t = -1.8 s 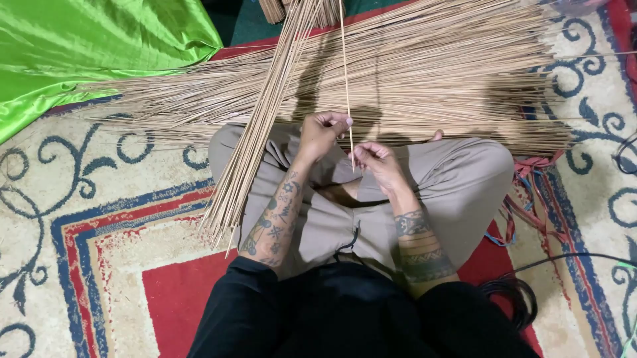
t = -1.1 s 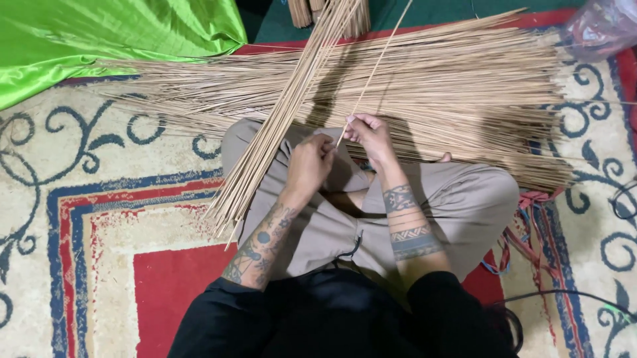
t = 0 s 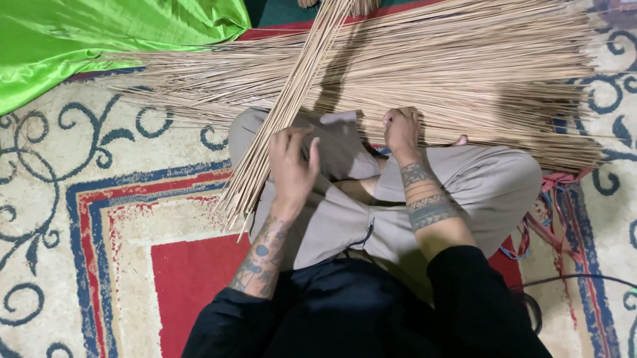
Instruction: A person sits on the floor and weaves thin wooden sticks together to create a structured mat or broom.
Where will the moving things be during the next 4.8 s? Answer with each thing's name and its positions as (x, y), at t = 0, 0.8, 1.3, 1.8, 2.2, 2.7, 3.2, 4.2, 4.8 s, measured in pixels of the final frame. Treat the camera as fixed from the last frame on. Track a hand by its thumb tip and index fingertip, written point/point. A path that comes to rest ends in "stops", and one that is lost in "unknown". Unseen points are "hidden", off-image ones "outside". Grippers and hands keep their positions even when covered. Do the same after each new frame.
thin wooden stick: hidden (473, 142) (489, 227) (478, 208) (470, 168) (475, 140) (485, 147) (490, 147) (473, 148)
left hand: (318, 139)/(313, 135) (376, 117)/(379, 120) (356, 118)/(360, 127) (364, 121)/(365, 123) (285, 113)/(288, 109) (333, 129)/(337, 124) (344, 134)/(356, 137) (356, 143)/(366, 142) (357, 147)/(363, 144)
right hand: (386, 122)/(385, 122) (387, 142)/(380, 145) (407, 154)/(399, 157) (412, 150)/(405, 149) (425, 153)/(424, 148) (397, 137)/(385, 128) (408, 138)/(401, 140) (401, 139)/(389, 144) (403, 141)/(389, 151)

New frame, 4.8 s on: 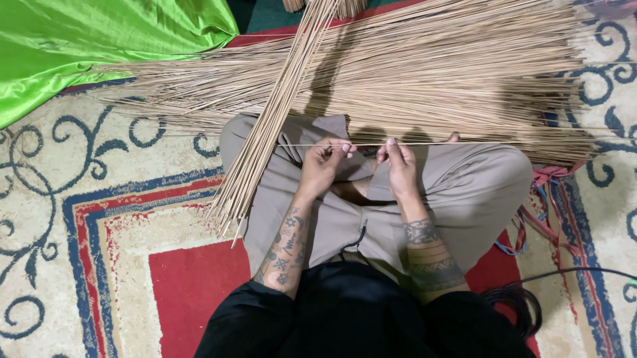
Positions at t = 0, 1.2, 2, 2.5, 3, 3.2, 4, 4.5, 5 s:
thin wooden stick: (460, 143) (424, 145) (402, 147) (380, 139) (327, 142) (329, 147) (323, 137) (319, 139) (312, 142)
left hand: (347, 147)/(352, 145) (350, 145)/(356, 149) (355, 154)/(358, 157) (320, 135)/(329, 135) (336, 138)/(346, 138) (344, 141)/(358, 143) (318, 136)/(327, 136) (324, 139)/(332, 141) (344, 144)/(356, 147)
right hand: (392, 140)/(379, 151) (377, 144)/(373, 151) (406, 138)/(391, 161) (419, 133)/(403, 130) (402, 138)/(389, 139) (405, 137)/(393, 138) (408, 134)/(402, 133) (378, 154)/(375, 145) (372, 150)/(367, 144)

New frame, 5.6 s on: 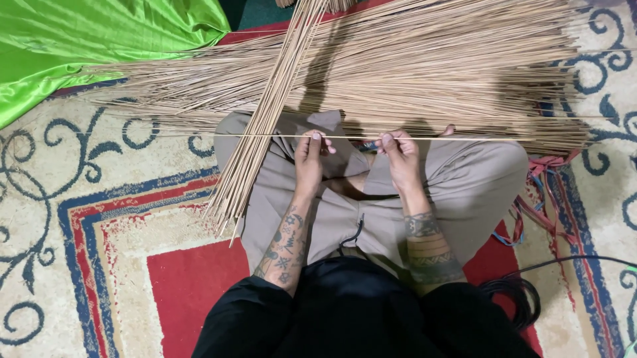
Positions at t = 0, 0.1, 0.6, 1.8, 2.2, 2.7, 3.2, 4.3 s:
thin wooden stick: (294, 136) (280, 137) (249, 141) (236, 145) (226, 137) (217, 151) (198, 151) (192, 150)
left hand: (319, 135)/(327, 137) (332, 137)/(343, 144) (339, 144)/(351, 145) (335, 141)/(344, 145) (324, 135)/(329, 140) (347, 152)/(347, 140) (341, 145)/(348, 143) (322, 139)/(330, 138)
right hand: (385, 134)/(381, 135) (370, 142)/(367, 140) (378, 139)/(371, 141) (384, 136)/(373, 138) (391, 129)/(381, 136) (383, 133)/(374, 139) (380, 132)/(371, 143) (400, 128)/(385, 133)

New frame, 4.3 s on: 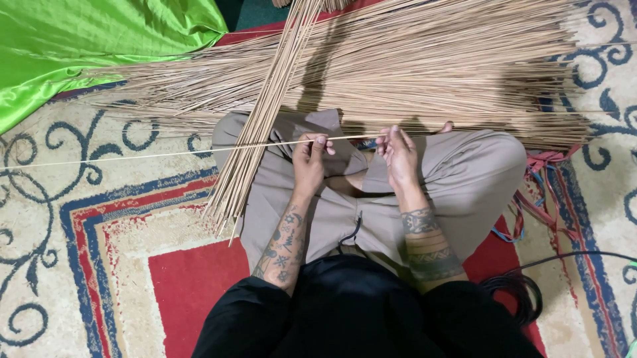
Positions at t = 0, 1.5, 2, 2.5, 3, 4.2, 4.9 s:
thin wooden stick: (189, 152) (321, 57) hidden hidden hidden hidden hidden
thin wooden stick: hidden hidden hidden hidden (464, 110) (468, 121) (444, 122)
left hand: (319, 137)/(327, 136) (288, 161)/(289, 154) (241, 161)/(239, 159) (352, 129)/(343, 119) (314, 96)/(322, 101) (357, 122)/(361, 124) (335, 127)/(340, 127)
right hand: (397, 124)/(383, 130) (339, 68)/(335, 66) (366, 120)/(365, 112) (372, 121)/(367, 119) (432, 112)/(440, 102) (393, 115)/(385, 120) (399, 115)/(389, 122)

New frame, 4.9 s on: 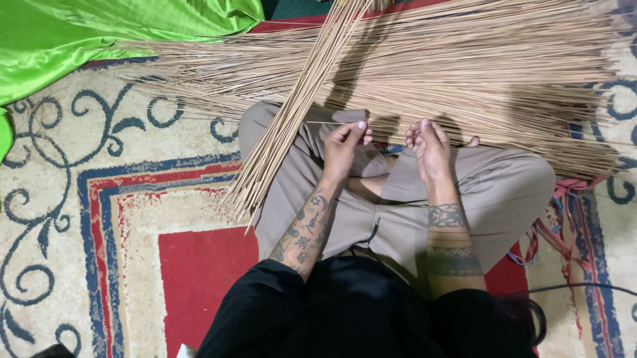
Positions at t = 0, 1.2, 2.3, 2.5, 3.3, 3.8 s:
thin wooden stick: (473, 130) (482, 136) (431, 130) (423, 128) (398, 133) (358, 123)
left hand: (361, 124)/(366, 124) (376, 138)/(368, 119) (363, 126)/(371, 133) (366, 127)/(372, 133) (379, 138)/(384, 135) (345, 122)/(356, 125)
right hand: (427, 119)/(416, 125) (406, 121)/(399, 126) (400, 126)/(389, 125) (408, 124)/(398, 125) (417, 121)/(411, 124) (427, 117)/(418, 118)

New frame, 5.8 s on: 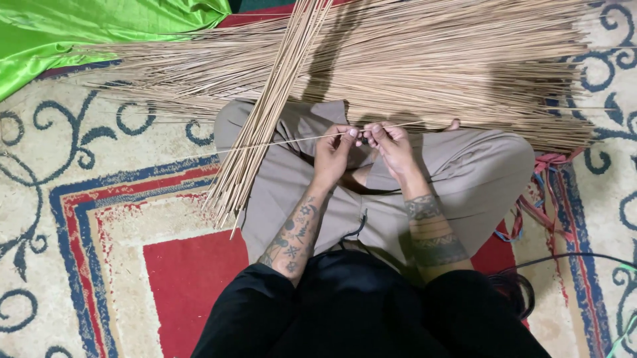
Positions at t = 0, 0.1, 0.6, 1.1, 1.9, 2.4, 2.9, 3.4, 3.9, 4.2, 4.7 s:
thin wooden stick: (229, 150) (229, 153) (225, 163) (202, 154) (166, 124) (274, 17) (389, 38) (417, 56) (374, 41) hidden hidden
left hand: (353, 130)/(357, 130) (355, 132)/(358, 131) (354, 134)/(357, 131) (328, 126)/(332, 134) (289, 109)/(296, 114) (291, 34)/(288, 25) (380, 112)/(379, 103) (375, 163)/(376, 157) (320, 157)/(321, 150) (247, 151)/(248, 144) (306, 145)/(307, 141)
right hand: (376, 124)/(366, 126) (375, 124)/(366, 127) (373, 124)/(369, 131) (444, 103)/(424, 109) (484, 104)/(488, 105) (376, 158)/(377, 161) (366, 177)/(367, 183) (413, 101)/(396, 99) (356, 82)/(349, 89) (351, 103)/(349, 100) (378, 125)/(373, 119)

